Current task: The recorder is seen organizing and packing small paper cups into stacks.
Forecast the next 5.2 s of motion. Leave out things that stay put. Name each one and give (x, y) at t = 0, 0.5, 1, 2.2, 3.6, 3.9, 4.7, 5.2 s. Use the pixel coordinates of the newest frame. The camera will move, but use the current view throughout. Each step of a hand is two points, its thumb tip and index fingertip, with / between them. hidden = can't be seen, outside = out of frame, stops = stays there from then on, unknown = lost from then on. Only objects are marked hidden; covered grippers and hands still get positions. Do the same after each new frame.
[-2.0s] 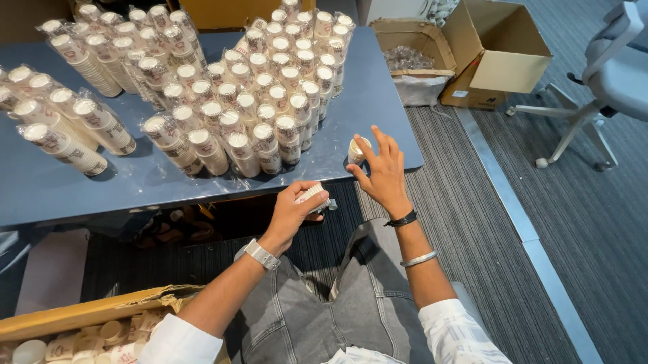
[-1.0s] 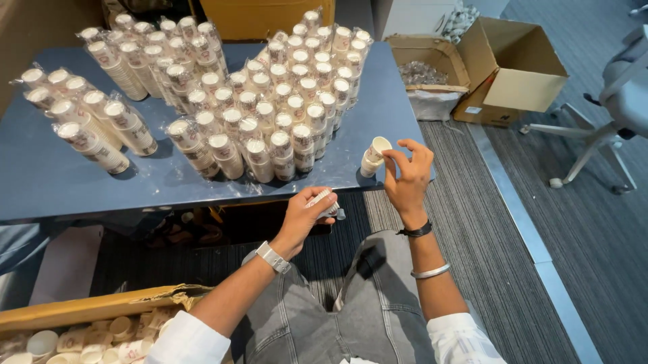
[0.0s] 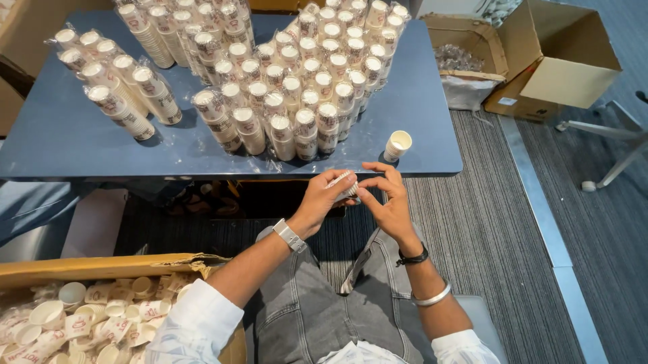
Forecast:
small white paper cup: hidden (410, 131) (398, 143) hidden hidden hidden hidden hidden
small white paper cup: hidden hidden hidden hidden (412, 127) (411, 136) (398, 140) (398, 140)
left hand: (350, 177)/(355, 177) (352, 178)/(354, 178) (348, 174)/(351, 178) (348, 175)/(350, 175) (349, 175)/(350, 174) (349, 174)/(351, 174) (354, 193)/(346, 171) (351, 200)/(351, 180)
right hand: (359, 192)/(361, 187) (412, 143)/(414, 137) (386, 156)/(400, 130) (412, 146)/(414, 136) (415, 140)/(417, 132) (408, 148)/(412, 131) (373, 176)/(374, 162) (359, 192)/(358, 189)

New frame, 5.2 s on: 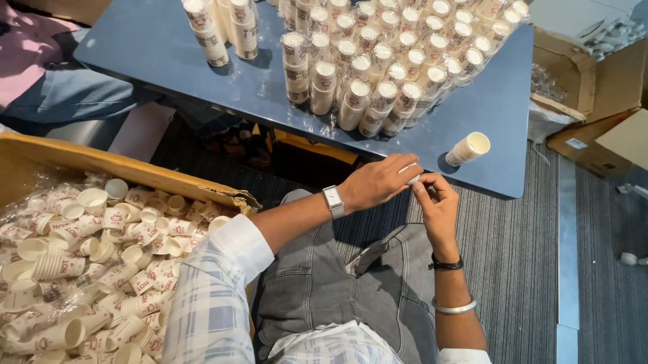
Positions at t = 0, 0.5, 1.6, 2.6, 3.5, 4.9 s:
short stack of paper cups: (411, 174) (396, 164) (393, 170) hidden hidden hidden
small white paper cup: hidden (462, 154) (484, 146) hidden hidden hidden
small white paper cup: hidden hidden hidden (497, 138) (460, 137) hidden
left hand: (408, 189)/(418, 169) (412, 172)/(406, 158) (403, 156)/(402, 163) (404, 150)/(405, 165) (354, 142)/(358, 140) (109, 213)/(86, 215)
right hand: (415, 184)/(415, 181) (475, 167)/(475, 167) (460, 157)/(485, 136) (501, 149)/(503, 141) (404, 189)/(416, 177) (344, 233)/(345, 228)

